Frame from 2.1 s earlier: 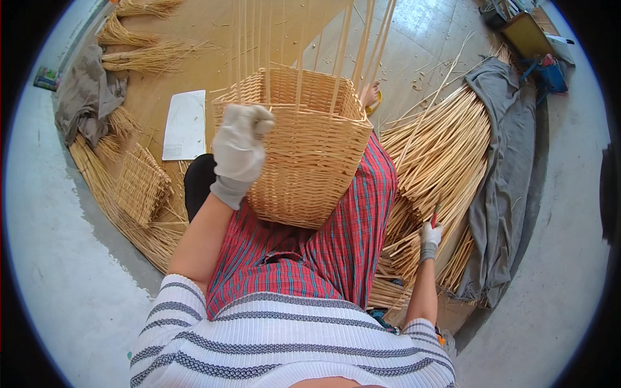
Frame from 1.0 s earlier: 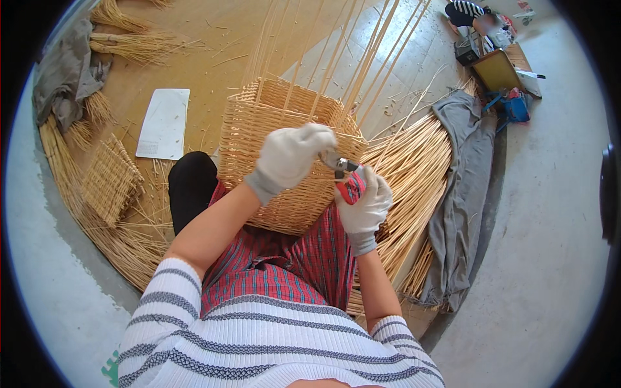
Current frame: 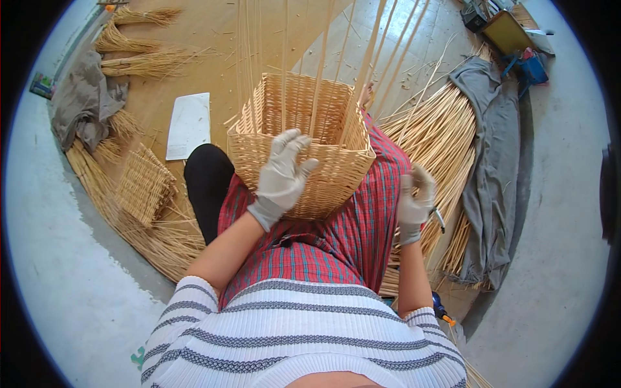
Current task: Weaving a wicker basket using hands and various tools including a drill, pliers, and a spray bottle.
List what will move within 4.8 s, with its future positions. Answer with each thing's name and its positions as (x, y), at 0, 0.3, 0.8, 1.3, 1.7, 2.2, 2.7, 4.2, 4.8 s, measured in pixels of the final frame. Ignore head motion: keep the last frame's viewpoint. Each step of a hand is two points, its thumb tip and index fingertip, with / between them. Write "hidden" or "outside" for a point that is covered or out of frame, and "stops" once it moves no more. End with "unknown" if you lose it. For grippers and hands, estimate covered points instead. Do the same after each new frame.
wicker basket with upright stakes: (301, 145) (302, 144) (302, 144) (302, 144) (302, 144) (302, 144) (302, 144) (398, 96) (446, 141)
blue tape measure: hidden (318, 222) (320, 228) (326, 151) (331, 151) (331, 150) (325, 148) (357, 255) hidden
left hand: (314, 160)/(309, 139) (320, 201)/(317, 190) (322, 236)/(321, 227) (227, 134)/(226, 132) (223, 133)/(223, 133) (224, 133)/(223, 134) (211, 134)/(212, 130) (376, 37)/(394, 24) (438, 133)/(442, 134)
right hand: (403, 182)/(414, 169) (326, 206)/(315, 184) (306, 242)/(321, 193) (421, 168)/(432, 172) (409, 163)/(423, 169) (408, 162)/(419, 167) (406, 174)/(413, 173) (351, 265)/(353, 262) (426, 300)/(424, 309)

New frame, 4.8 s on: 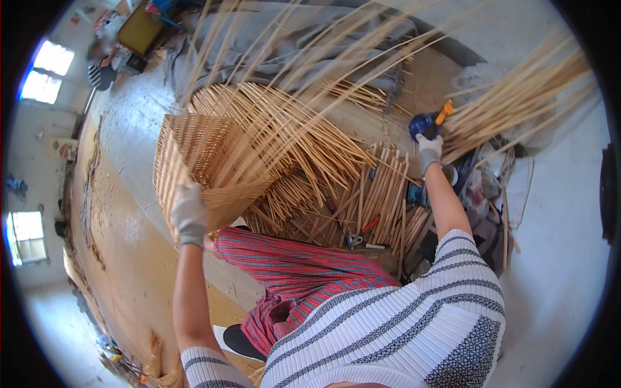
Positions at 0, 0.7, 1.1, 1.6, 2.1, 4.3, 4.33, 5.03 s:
wicker basket with upright stakes: (206, 173) (206, 175) (192, 184) (189, 187) (192, 184) (199, 187) (197, 186) (178, 189)
blue spray bottle with orange nozzle: (426, 125) (398, 129) (266, 256) (204, 264) (224, 187) (323, 185) (320, 186) (204, 200)
left hand: (194, 198)/(194, 190) (210, 211)/(201, 196) (218, 218)/(202, 201) (220, 215)/(207, 199) (217, 217)/(206, 199) (238, 187)/(235, 182) (235, 187)/(234, 183) (138, 179)/(145, 183)
right hand: (420, 134)/(432, 135) (414, 111)/(411, 120) (332, 177)/(316, 204) (248, 172)/(253, 197) (280, 69)/(261, 103) (376, 158)/(355, 169) (369, 158)/(351, 171) (291, 149)/(277, 174)

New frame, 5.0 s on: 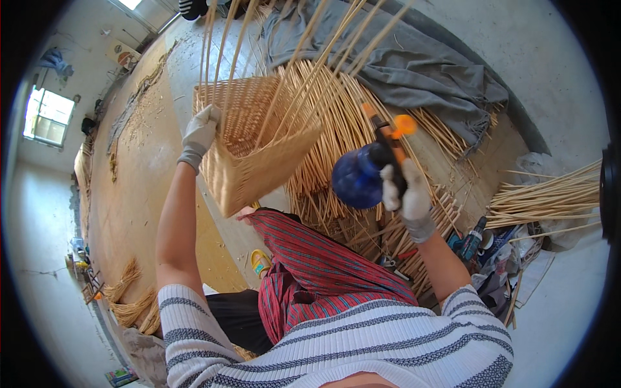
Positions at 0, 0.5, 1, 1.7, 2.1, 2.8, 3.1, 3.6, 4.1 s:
wicker basket with upright stakes: (252, 141) (291, 145) (290, 142) (280, 132) (275, 133) (271, 137) (271, 139) (274, 141) (271, 144)
blue spray bottle with orange nozzle: (367, 169) (408, 188) (407, 213) (370, 201) (414, 155) (391, 186) (401, 169) (440, 129) (403, 212)
left hand: (219, 110)/(222, 118) (284, 95)/(280, 92) (289, 170)/(300, 145) (248, 125)/(251, 92) (239, 133)/(239, 102) (234, 139)/(231, 109) (236, 142)/(232, 113) (236, 152)/(232, 122) (231, 159)/(226, 132)
right hand: (414, 160)/(387, 175) (441, 187)/(418, 200) (436, 203)/(418, 214) (390, 167)/(378, 185) (458, 149)/(435, 155) (408, 155)/(398, 174) (426, 142)/(409, 158) (468, 104)/(451, 118) (413, 190)/(409, 202)

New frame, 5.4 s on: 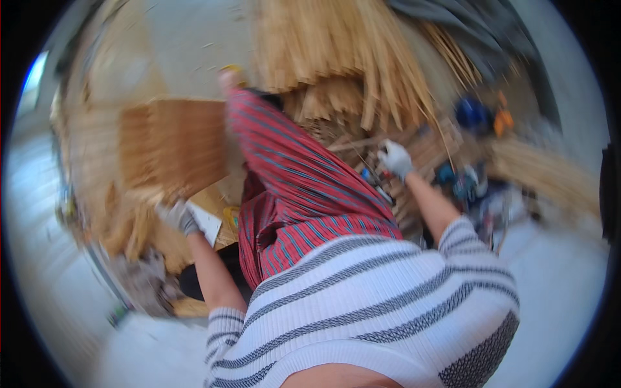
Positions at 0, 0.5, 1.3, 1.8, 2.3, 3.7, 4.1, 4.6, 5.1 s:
wicker basket with upright stakes: (175, 147) (185, 146) (185, 139) (186, 150) (186, 150) (180, 146) (189, 145) (211, 149) (212, 156)
teal and black cordless drill: (460, 181) (460, 181) (460, 181) (460, 181) (457, 179) (276, 161) (250, 188) (191, 216) (195, 202)
left hand: (177, 191)/(167, 192) (210, 187)/(198, 190) (215, 185)/(189, 194) (279, 202)/(276, 198) (291, 188)/(289, 181) (191, 209)/(178, 204) (215, 187)/(211, 183) (226, 180)/(229, 177) (222, 185)/(227, 183)
right hand: (380, 154)/(382, 145) (386, 134)/(388, 136) (383, 146)/(386, 139) (363, 195)/(367, 193) (462, 169)/(466, 162) (284, 191)/(278, 170) (269, 212)/(267, 205) (214, 222)/(206, 208) (220, 210)/(212, 193)

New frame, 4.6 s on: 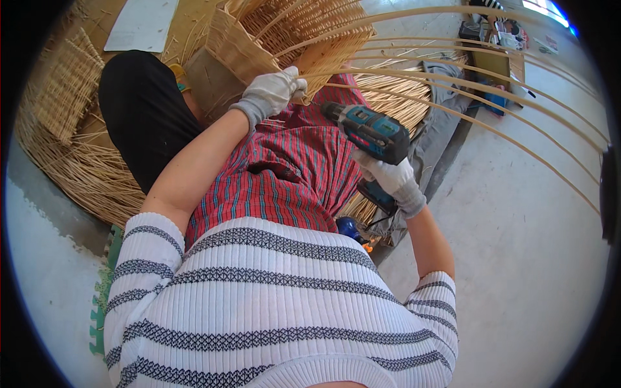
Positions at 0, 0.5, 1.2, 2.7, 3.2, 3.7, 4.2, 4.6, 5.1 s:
wicker basket with upright stakes: (289, 41) (290, 49) (291, 54) (297, 54) (297, 56) (295, 45) (344, 12) (344, 15) (317, 48)
teal and black cordless drill: (374, 134) (375, 131) (375, 130) (376, 134) (376, 131) (398, 126) (425, 169) (402, 172) (400, 147)
left hand: (298, 91)/(297, 91) (302, 93)/(298, 95) (301, 92)/(296, 94) (311, 102)/(302, 98) (315, 102)/(302, 100) (307, 95)/(304, 100) (318, 80)/(328, 75) (325, 43)/(300, 32) (326, 93)/(291, 82)
right hand: (354, 153)/(356, 133) (360, 153)/(359, 131) (362, 153)/(363, 147) (361, 161)/(361, 146) (360, 155)/(362, 149) (381, 151)/(379, 140) (403, 179)/(404, 170) (376, 190)/(377, 172) (379, 164)/(383, 158)

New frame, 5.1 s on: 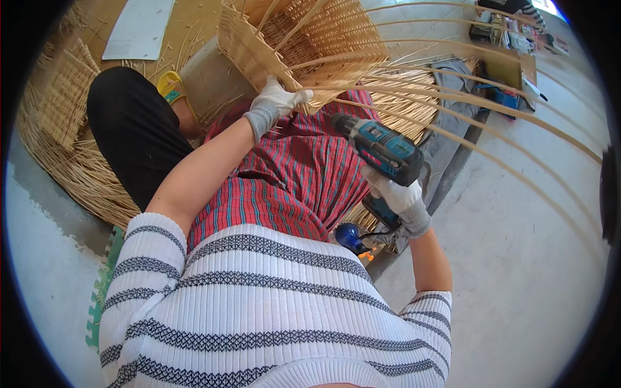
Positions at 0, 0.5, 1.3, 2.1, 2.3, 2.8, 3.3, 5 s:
wicker basket with upright stakes: (301, 47) (300, 55) (300, 55) (302, 60) (300, 53) outside (316, 1) (284, 46)
teal and black cordless drill: (384, 150) (380, 145) (378, 141) (377, 136) (398, 130) (416, 171) (386, 171) (379, 137)
left hand: (314, 93)/(281, 83) (314, 97)/(284, 83) (316, 105)/(291, 91) (316, 104)/(291, 89) (312, 100)/(287, 87) (316, 43)/(310, 37) (282, 32)/(262, 29) (305, 100)/(299, 100)
right hand: (364, 169)/(368, 162) (360, 163)/(363, 153) (364, 161)/(360, 140) (358, 156)/(357, 140) (381, 155)/(379, 142) (391, 184)/(390, 170) (358, 191)/(359, 175) (361, 152)/(360, 139)

